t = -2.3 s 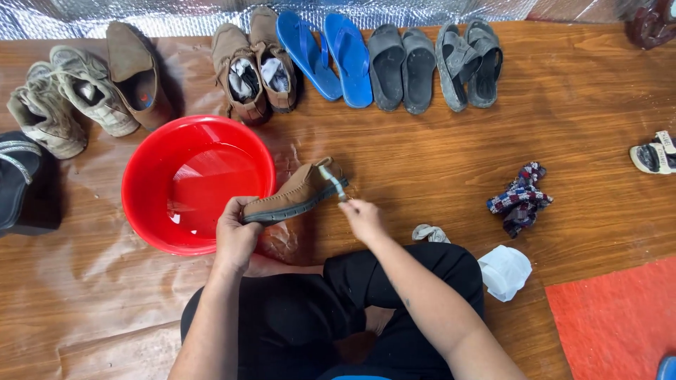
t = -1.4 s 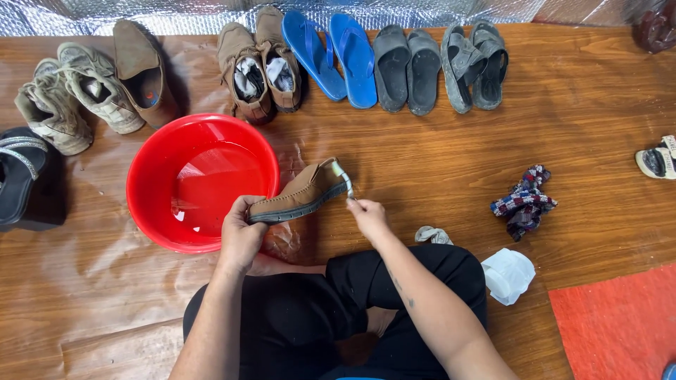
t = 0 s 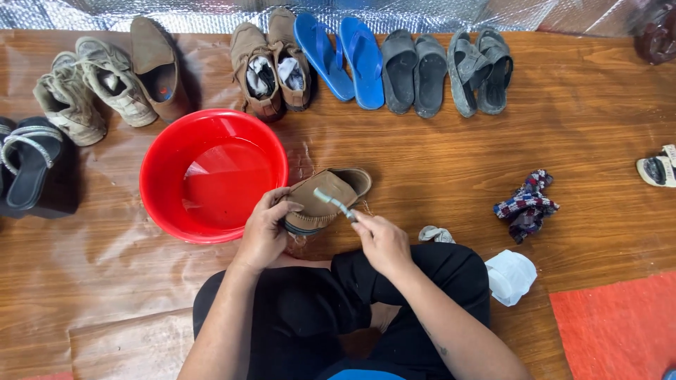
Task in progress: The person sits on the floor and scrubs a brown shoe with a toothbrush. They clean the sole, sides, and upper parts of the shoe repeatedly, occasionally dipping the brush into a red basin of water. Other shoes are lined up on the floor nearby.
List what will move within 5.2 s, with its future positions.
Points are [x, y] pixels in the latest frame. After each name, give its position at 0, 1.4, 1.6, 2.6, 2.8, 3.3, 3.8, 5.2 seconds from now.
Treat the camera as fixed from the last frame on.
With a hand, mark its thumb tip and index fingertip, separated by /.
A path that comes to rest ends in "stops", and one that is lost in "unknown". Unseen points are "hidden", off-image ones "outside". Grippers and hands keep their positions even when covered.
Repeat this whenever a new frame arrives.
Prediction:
brown suede loafer: [324, 198] [315, 198] [317, 197] [330, 207] [326, 207] [325, 210] [325, 208] [328, 213]
toothbrush: [338, 205] [351, 194] [323, 205] [315, 221] [340, 198] [348, 199] [377, 193] [361, 204]
left hand: [283, 227]/[304, 211] [290, 208]/[261, 189] [293, 212]/[266, 186] [298, 227]/[296, 191] [296, 226]/[294, 190] [296, 226]/[297, 191] [300, 224]/[293, 191] [298, 226]/[292, 199]
right hand: [358, 224]/[357, 216] [360, 220]/[360, 211] [338, 227]/[339, 221] [335, 239]/[337, 232] [348, 224]/[350, 221] [359, 221]/[360, 216] [392, 206]/[395, 202] [371, 203]/[369, 202]

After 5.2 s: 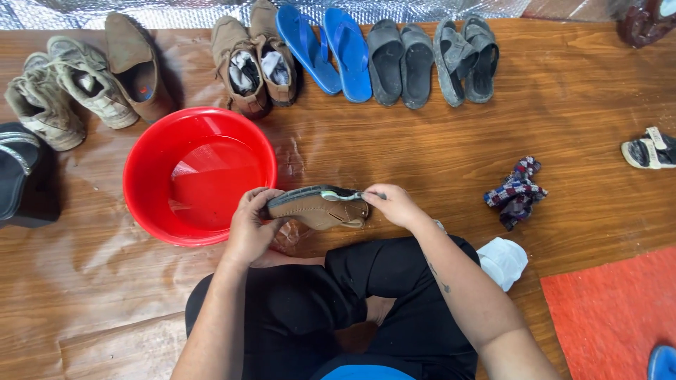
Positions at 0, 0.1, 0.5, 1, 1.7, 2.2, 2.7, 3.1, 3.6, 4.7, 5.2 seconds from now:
toothbrush: [352, 196] [350, 196] [352, 193] [356, 197] [337, 198] [346, 196] [346, 195] [352, 194] [347, 195] [352, 196] [326, 198]
right hand: [362, 195]/[360, 194] [361, 197]/[360, 198] [361, 193]/[367, 196] [361, 199]/[370, 200] [344, 200]/[356, 198] [350, 201]/[361, 201] [350, 200]/[360, 202] [356, 197]/[367, 200] [355, 201]/[366, 203] [361, 200]/[367, 206] [341, 202]/[340, 200]

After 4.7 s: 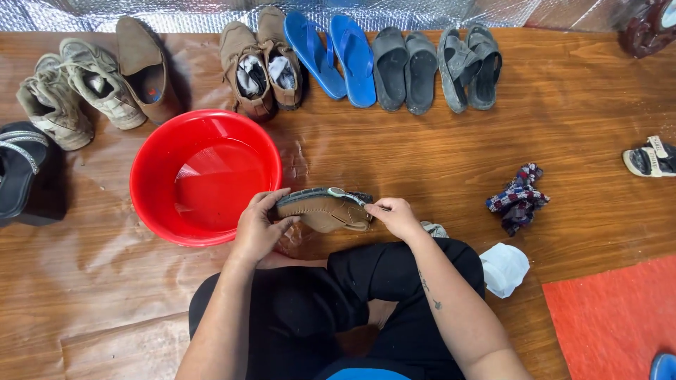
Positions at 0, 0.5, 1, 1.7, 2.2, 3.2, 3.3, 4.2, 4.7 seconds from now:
brown suede loafer: [323, 209] [323, 214] [325, 211] [328, 203] [333, 203] [312, 203] [315, 206] [314, 209] [309, 208]
toothbrush: [356, 199] [330, 201] [358, 189] [314, 205] [310, 209] [356, 207] [348, 213] [317, 209] [311, 210]
left hand: [298, 221]/[289, 188] [297, 224]/[293, 197] [300, 219]/[290, 191] [301, 220]/[286, 194] [301, 228]/[288, 203] [289, 218]/[281, 191] [293, 223]/[289, 197] [301, 224]/[296, 202] [300, 224]/[295, 201]
right hand: [364, 204]/[370, 210] [345, 205]/[344, 204] [371, 206]/[369, 206] [338, 228]/[330, 206] [335, 233]/[325, 209] [364, 216]/[361, 209] [359, 220]/[355, 214] [336, 206]/[336, 198] [331, 209]/[331, 202]

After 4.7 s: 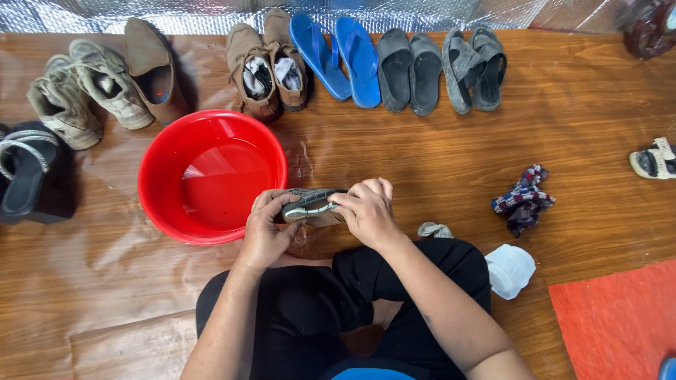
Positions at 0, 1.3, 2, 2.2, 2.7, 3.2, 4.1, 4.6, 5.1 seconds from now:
brown suede loafer: [314, 207] [318, 205] [322, 195] [322, 194] [310, 203] [309, 208] [319, 213] stops
toothbrush: [316, 210] [345, 195] [332, 187] [301, 221] [332, 199] [347, 201] [346, 210] [379, 202] [376, 215]
left hand: [305, 223]/[300, 201] [307, 218]/[294, 195] [309, 217]/[288, 183] [308, 213]/[287, 188] [310, 212]/[287, 188] [315, 220]/[292, 194] [320, 230]/[309, 203] stops
right hand: [335, 209]/[336, 202] [350, 221]/[351, 196] [336, 217]/[334, 192] [315, 241]/[307, 216] [341, 223]/[337, 209] [366, 212]/[359, 202] [366, 210]/[366, 203] [394, 205]/[394, 201] [376, 223]/[367, 218]

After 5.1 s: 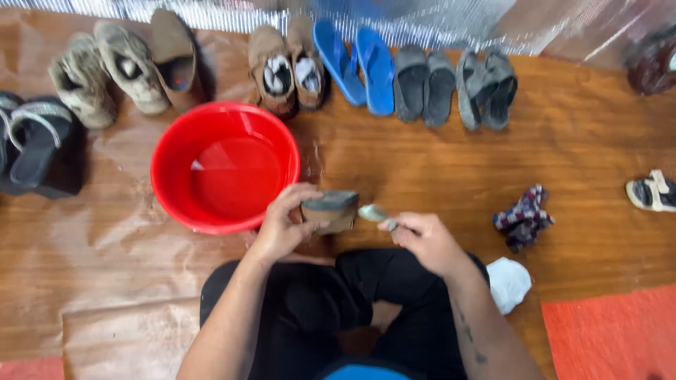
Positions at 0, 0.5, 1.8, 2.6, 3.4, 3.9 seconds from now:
brown suede loafer: [330, 211] [322, 203] [328, 204] [322, 201] stops
toothbrush: [387, 221] [351, 191] [362, 203] [359, 207] [320, 212] [354, 234]
left hand: [326, 230]/[320, 199] [322, 211]/[303, 186] [328, 215]/[307, 190] [324, 209]/[301, 185] [295, 189]/[276, 169] [312, 211]/[286, 181]
right hand: [386, 229]/[378, 223] [361, 229]/[358, 203] [368, 226]/[366, 206] [365, 226]/[364, 211] [340, 243]/[337, 214] [351, 253]/[362, 222]

